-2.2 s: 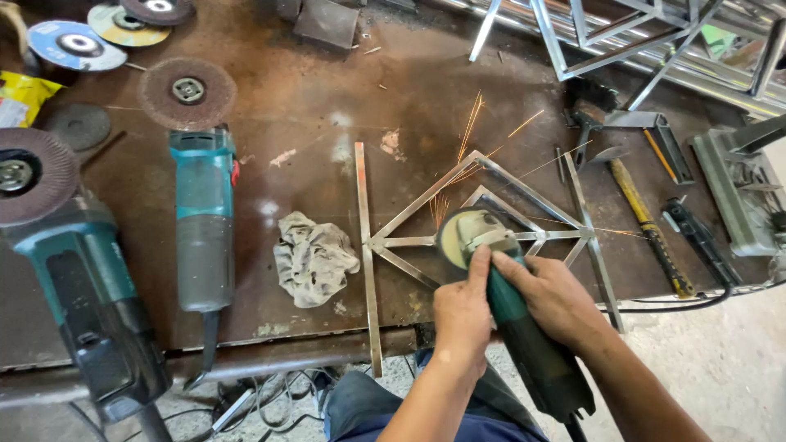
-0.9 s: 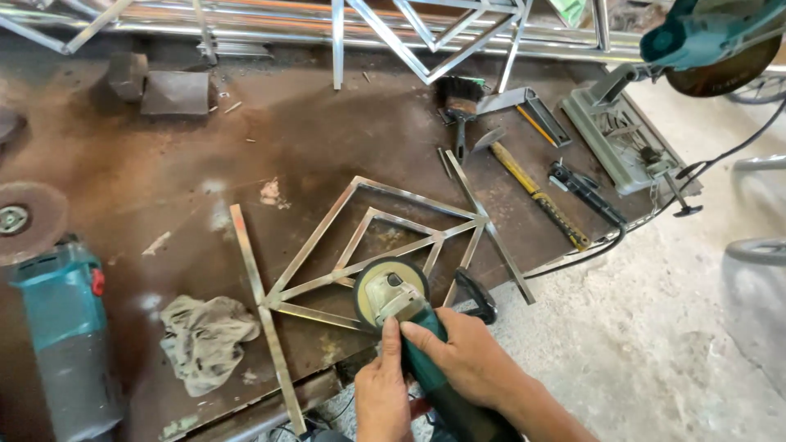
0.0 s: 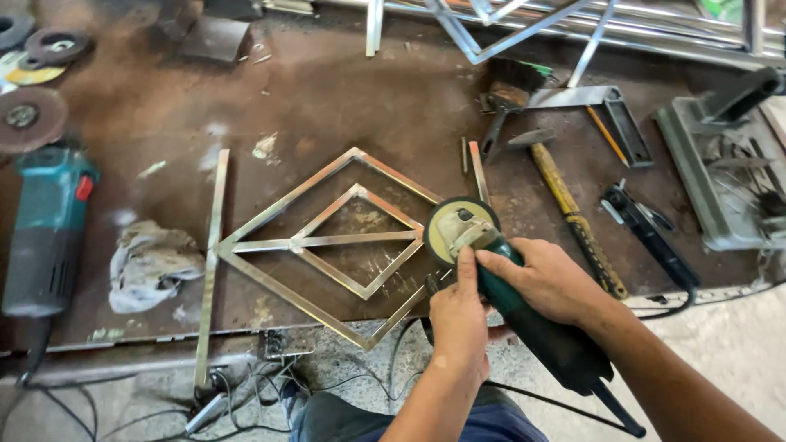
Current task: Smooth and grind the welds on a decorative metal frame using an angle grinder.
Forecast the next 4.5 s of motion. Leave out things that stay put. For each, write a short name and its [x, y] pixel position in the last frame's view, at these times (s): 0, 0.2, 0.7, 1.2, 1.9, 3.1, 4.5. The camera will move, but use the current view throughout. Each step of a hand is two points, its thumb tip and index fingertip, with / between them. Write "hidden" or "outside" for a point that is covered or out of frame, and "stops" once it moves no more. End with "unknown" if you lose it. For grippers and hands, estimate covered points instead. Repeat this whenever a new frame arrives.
teal angle grinder with dark thin disc: [516, 295] [512, 294] [505, 286] [506, 284] [509, 284] [497, 285] [468, 330]
left hand: [461, 251]/[499, 281] [461, 246]/[498, 281] [456, 233]/[491, 275] [469, 233]/[489, 278] [477, 235]/[492, 274] [463, 242]/[488, 286] [425, 310]/[463, 339]
right hand: [486, 257]/[505, 280] [487, 256]/[503, 279] [480, 245]/[496, 272] [486, 240]/[497, 271] [497, 243]/[507, 277] [483, 252]/[493, 281] [450, 308]/[464, 325]

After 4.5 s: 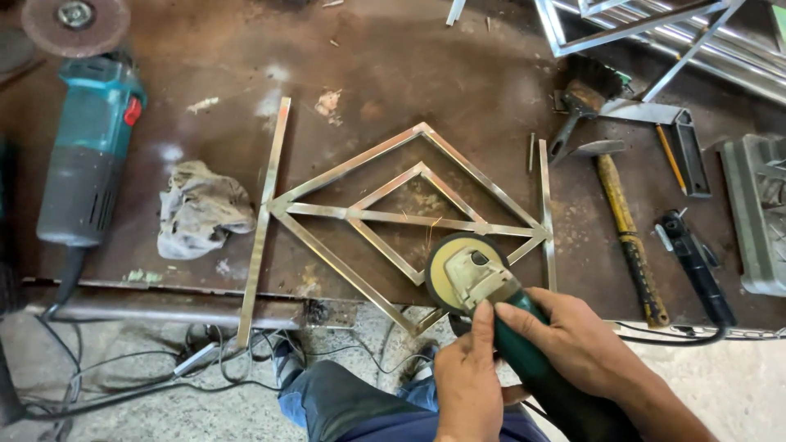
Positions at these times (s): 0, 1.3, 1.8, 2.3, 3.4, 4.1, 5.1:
teal angle grinder with dark thin disc: [522, 338] [512, 364] [509, 375] [518, 428] [509, 424] [657, 384] [641, 326]
left hand: [481, 309]/[513, 345] [471, 325]/[501, 370] [469, 335]/[501, 366] [481, 396]/[511, 437] [475, 407]/[490, 436] [640, 320]/[650, 369] [620, 267]/[632, 314]
right hand: [506, 312]/[513, 330] [498, 332]/[503, 351] [493, 342]/[496, 355] [507, 407]/[508, 415] [497, 414]/[494, 411] [654, 338]/[648, 365] [632, 282]/[629, 319]

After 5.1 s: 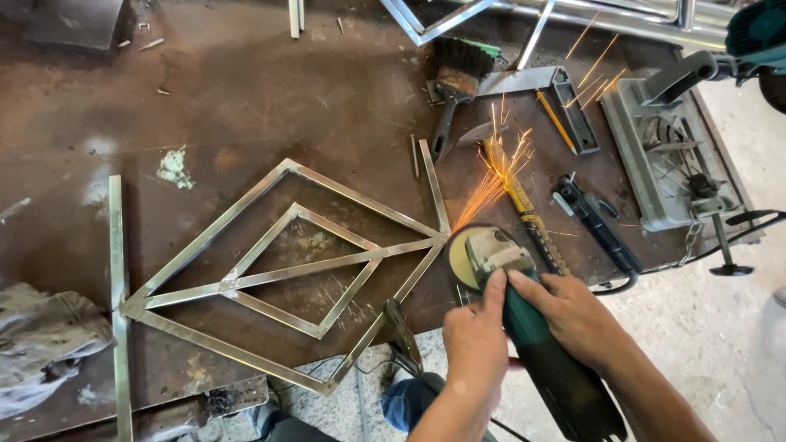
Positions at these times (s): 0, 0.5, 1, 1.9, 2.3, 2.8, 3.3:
left hand: [498, 273]/[519, 319] [494, 274]/[509, 321] [495, 279]/[505, 329] [480, 280]/[495, 320] [485, 284]/[497, 326] [482, 281]/[494, 327] [484, 272]/[499, 316]
right hand: [516, 282]/[524, 317] [511, 281]/[516, 316] [514, 283]/[517, 317] [500, 283]/[502, 313] [505, 287]/[509, 319] [499, 285]/[502, 316] [503, 280]/[505, 313]

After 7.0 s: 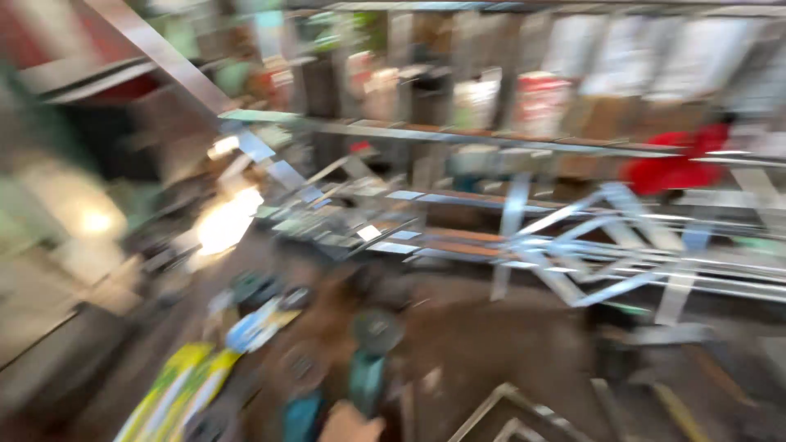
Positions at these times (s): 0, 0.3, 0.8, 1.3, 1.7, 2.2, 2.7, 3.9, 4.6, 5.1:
large teal angle grinder with yellow-backed flap disc: [211, 426] outside outside outside outside outside outside outside outside outside

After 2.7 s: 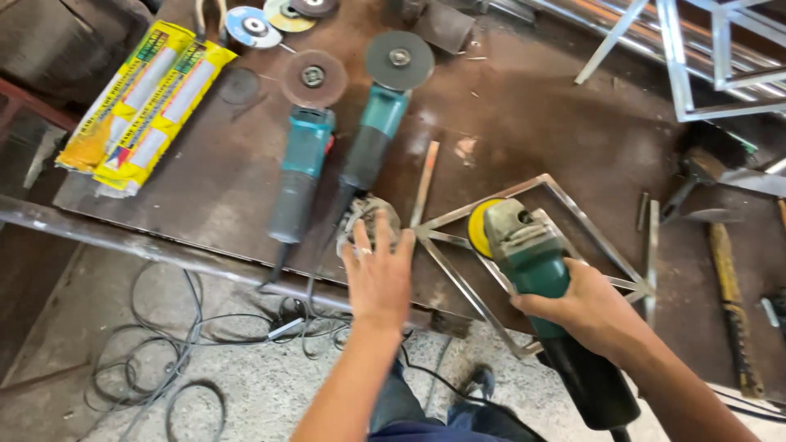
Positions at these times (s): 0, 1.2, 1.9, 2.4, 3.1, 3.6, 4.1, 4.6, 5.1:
large teal angle grinder with yellow-backed flap disc: [553, 307] [509, 293] [500, 271] [497, 263] [499, 269] [509, 276] [513, 282] stops
left hand: [404, 269]/[403, 235] [470, 250]/[496, 282] [454, 245]/[489, 267] [450, 242]/[482, 266] [456, 251]/[489, 267] [462, 241]/[495, 269] [463, 232]/[490, 271] [463, 239]/[487, 280] [464, 239]/[499, 276]
right hand: [523, 310]/[535, 296] [483, 292]/[499, 281] [475, 278]/[495, 258] [472, 272]/[500, 255] [478, 281]/[499, 257] [486, 280]/[505, 267] [479, 273]/[497, 274] [477, 283]/[492, 282] [482, 256]/[502, 285]

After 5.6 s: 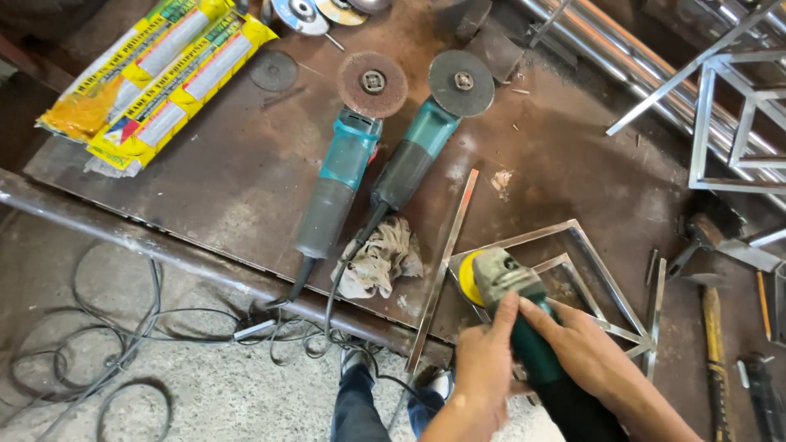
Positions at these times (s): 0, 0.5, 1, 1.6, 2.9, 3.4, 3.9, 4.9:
large teal angle grinder with yellow-backed flap disc: [536, 344] [531, 342] [525, 349] [523, 355] [574, 385] [596, 396] [598, 390] [603, 338]
left hand: [508, 292]/[529, 337] [505, 292]/[523, 339] [500, 303]/[521, 344] [497, 306]/[519, 349] [554, 332]/[569, 373] [584, 337]/[590, 383] [589, 329]/[600, 382] [569, 312]/[596, 327]
right hand: [525, 303]/[529, 339] [523, 305]/[524, 342] [519, 317]/[521, 350] [515, 318]/[515, 353] [566, 346]/[559, 372] [591, 359]/[578, 384] [594, 353]/[589, 392] [583, 320]/[589, 323]

